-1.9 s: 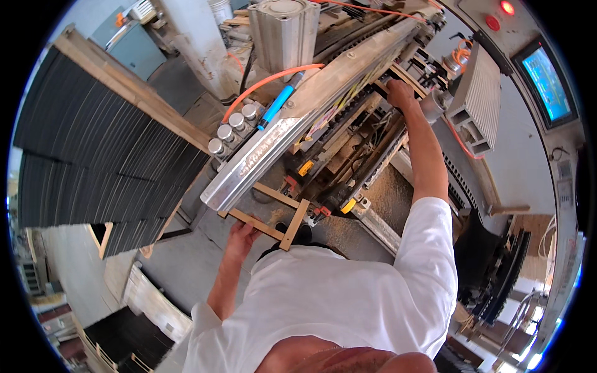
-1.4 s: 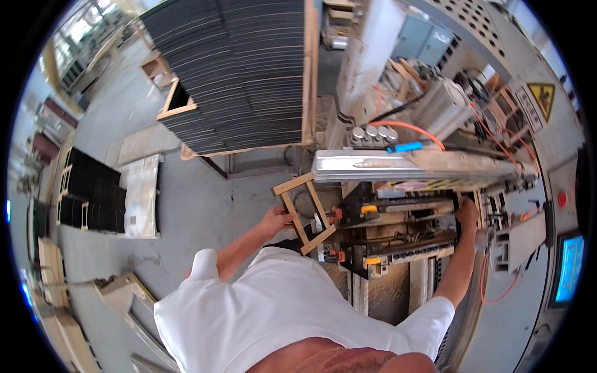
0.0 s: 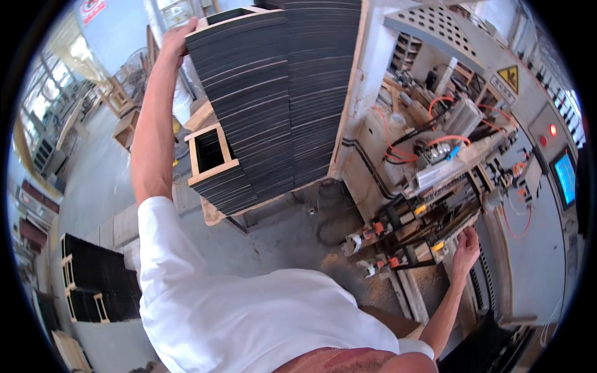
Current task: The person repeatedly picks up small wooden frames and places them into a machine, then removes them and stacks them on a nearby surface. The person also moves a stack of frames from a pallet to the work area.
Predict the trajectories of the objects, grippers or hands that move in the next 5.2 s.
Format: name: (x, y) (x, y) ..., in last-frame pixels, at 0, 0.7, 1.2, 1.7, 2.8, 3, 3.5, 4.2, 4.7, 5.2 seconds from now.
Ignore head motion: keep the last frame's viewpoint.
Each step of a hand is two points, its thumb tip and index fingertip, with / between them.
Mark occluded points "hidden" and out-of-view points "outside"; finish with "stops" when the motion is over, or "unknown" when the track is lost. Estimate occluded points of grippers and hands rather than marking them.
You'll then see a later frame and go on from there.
small wooden frame with black edges: (479, 180) (479, 180) (479, 180) (479, 180) (465, 201) (463, 197) (437, 229) (391, 224) (386, 225) (382, 226)
small wooden frame with black edges: hidden outside outside (462, 341) (472, 210) (468, 205) (468, 187) (478, 181) (477, 179) (475, 176)
left hand: (196, 18)/(199, 29) (362, 259)/(363, 258) (388, 278)/(389, 276) (440, 219)/(438, 221) (452, 216)/(455, 212) (451, 209)/(453, 208) (406, 238)/(407, 234) (356, 231)/(359, 229) (357, 232)/(357, 228) (354, 234)/(354, 230)
right hand: (464, 234)/(468, 227) (417, 368)/(427, 371) outside (449, 354)/(456, 351) (467, 223)/(469, 217) (460, 217)/(464, 209) (462, 197)/(464, 190) (472, 183)/(471, 179) stops

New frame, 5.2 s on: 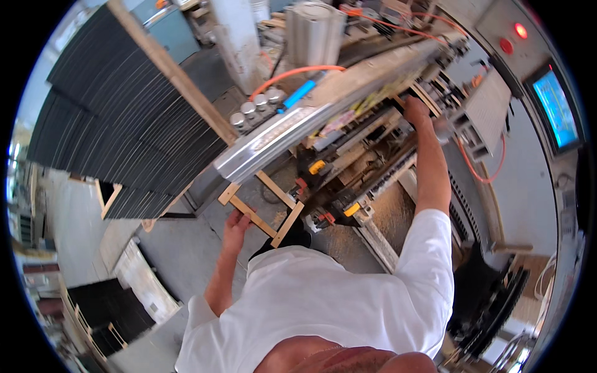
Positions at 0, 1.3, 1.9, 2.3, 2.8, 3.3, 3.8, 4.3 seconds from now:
small wooden frame with black edges: (262, 205) (59, 76) hidden hidden hidden hidden hidden hidden
small wooden frame with black edges: (416, 103) (419, 110) (419, 110) (419, 110) (419, 110) (419, 110) (410, 124) (386, 141)
small wooden frame with black edges: hidden hidden (355, 355) (356, 357) (378, 363) (395, 316) (429, 238) (400, 147)
left hand: (247, 214)/(250, 207) (44, 94)/(50, 94) (119, 210)/(130, 205) (285, 254)/(289, 252) (328, 193)/(332, 193) (400, 117)/(395, 123) (397, 126)/(394, 128) (374, 154)/(378, 151)
right hand: (409, 109)/(409, 104) (363, 198)/(368, 190) (377, 323)/(389, 323) (344, 346)/(357, 345) (367, 355)/(378, 353) (374, 325)/(386, 321) (407, 257)/(417, 246) (386, 168)/(389, 152)

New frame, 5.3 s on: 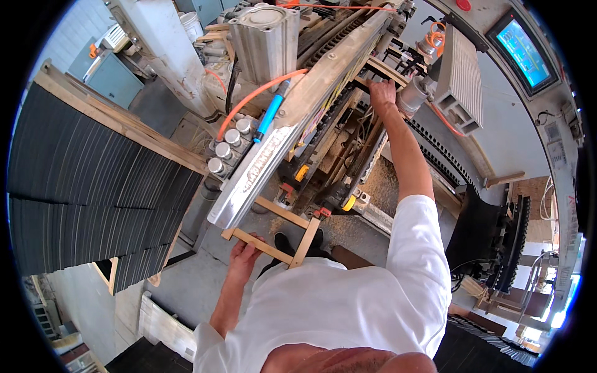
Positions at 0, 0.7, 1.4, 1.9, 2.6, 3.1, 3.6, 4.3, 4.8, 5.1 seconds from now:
small wooden frame with black edges: (272, 230) (278, 225) (259, 238) (119, 316) hidden hidden hidden hidden hidden hidden
small wooden frame with black edges: hidden hidden hidden hidden hidden (392, 341) (395, 344) (405, 342) (428, 325) (432, 305)
left hand: (252, 243)/(256, 236) (257, 235)/(261, 230) (249, 242)/(248, 235) (114, 318)/(109, 301) unknown
right hand: (376, 94)/(370, 86) (371, 87)/(368, 84) (369, 84)/(368, 81) (373, 85)/(372, 76) (335, 201)/(336, 189) (367, 267)/(372, 259) (391, 314)/(402, 310) (385, 329)/(399, 324) (404, 329)/(414, 324) (410, 313)/(421, 308)

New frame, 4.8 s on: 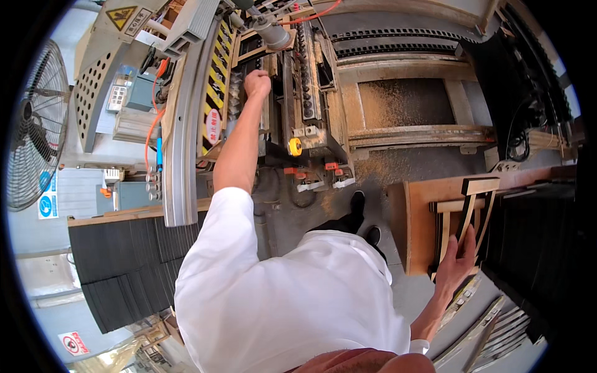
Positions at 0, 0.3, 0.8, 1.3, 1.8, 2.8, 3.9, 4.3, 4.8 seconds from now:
small wooden frame with black edges: (261, 44) (261, 44) (259, 45) (266, 91) (263, 125) (260, 227) (271, 223) (250, 236) (201, 330)
small wooden frame with black edges: (474, 219) (460, 188) (435, 136) (272, 84) (263, 93) (250, 50) (255, 42) (255, 42) (244, 51)
left hand: (263, 77)/(266, 74) (268, 61)/(269, 58) (257, 52)/(264, 56) (278, 117)/(281, 108) (275, 133)/(276, 124) (267, 241)/(270, 234) (282, 230)/(282, 229) (267, 243)/(263, 240) (209, 341)/(207, 336)
right hand: (456, 238)/(469, 225) (449, 214)/(462, 199) (434, 178)/(443, 158) (307, 105)/(295, 93) (284, 106)/(273, 97) (265, 60)/(264, 59) (266, 48)/(263, 44) (265, 46)/(261, 43) (248, 48)/(245, 40)

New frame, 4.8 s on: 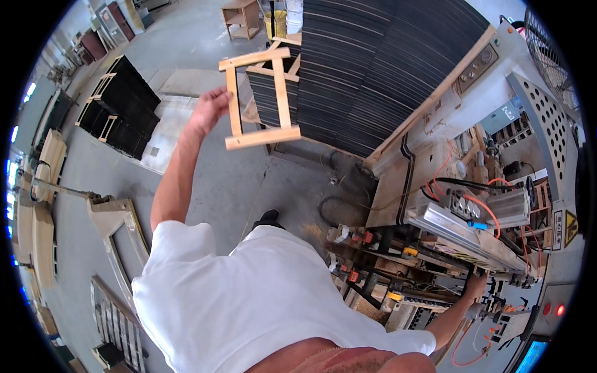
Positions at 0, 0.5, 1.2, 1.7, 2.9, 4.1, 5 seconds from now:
small wooden frame with black edges: (258, 99) (293, 61) (289, 55) (275, 63) (283, 57) stops
small wooden frame with black edges: (478, 278) (471, 274) hidden hidden (471, 284) (407, 277) (350, 226)
small wooden frame with black edges: hidden hidden (261, 368) (261, 370) (330, 371) (461, 288) (478, 287)
left hand: (235, 91)/(242, 89) (275, 49)/(273, 52) (285, 78)/(290, 69) (303, 76)/(305, 65) (469, 280)/(462, 279) (391, 259)/(395, 258) (330, 211)/(332, 211)
right hand: (477, 278)/(484, 278) (412, 269)/(416, 267) (322, 311)/(328, 310) (264, 355)/(266, 363) (310, 365)/(316, 370) (446, 285)/(454, 281) (467, 287)/(471, 283)

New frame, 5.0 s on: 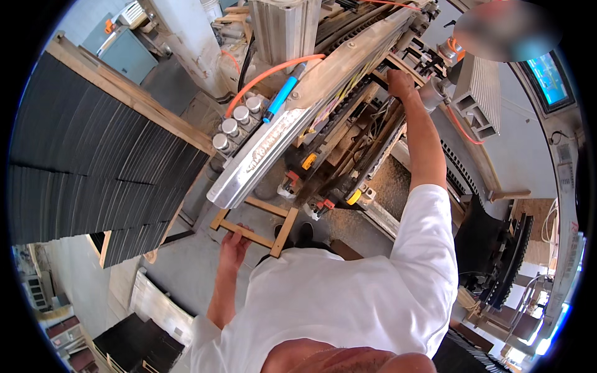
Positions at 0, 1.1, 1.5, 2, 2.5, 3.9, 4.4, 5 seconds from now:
small wooden frame with black edges: (255, 224) (223, 234) (136, 287) (94, 231) (90, 242) stops
small wooden frame with black edges: (399, 75) (396, 73) (397, 73) (403, 84) (403, 84) (403, 84) (403, 84) (383, 126)
small wooden frame with black edges: hidden hidden hidden hidden hidden (406, 312) (409, 289) (411, 156)
left hand: (239, 231)/(242, 225) (215, 249)/(213, 243) (129, 301)/(130, 293) (86, 239)/(88, 237) (83, 251)/(81, 245) (342, 165)/(343, 161) (388, 83)/(382, 91) (367, 138)/(370, 134)
right hand: (393, 85)/(392, 79) (391, 80)/(388, 75) (388, 77)/(387, 68) (340, 156)/(340, 153) (345, 236)/(349, 229) (394, 320)/(404, 315) (391, 303)/(401, 298) (400, 178)/(401, 168)

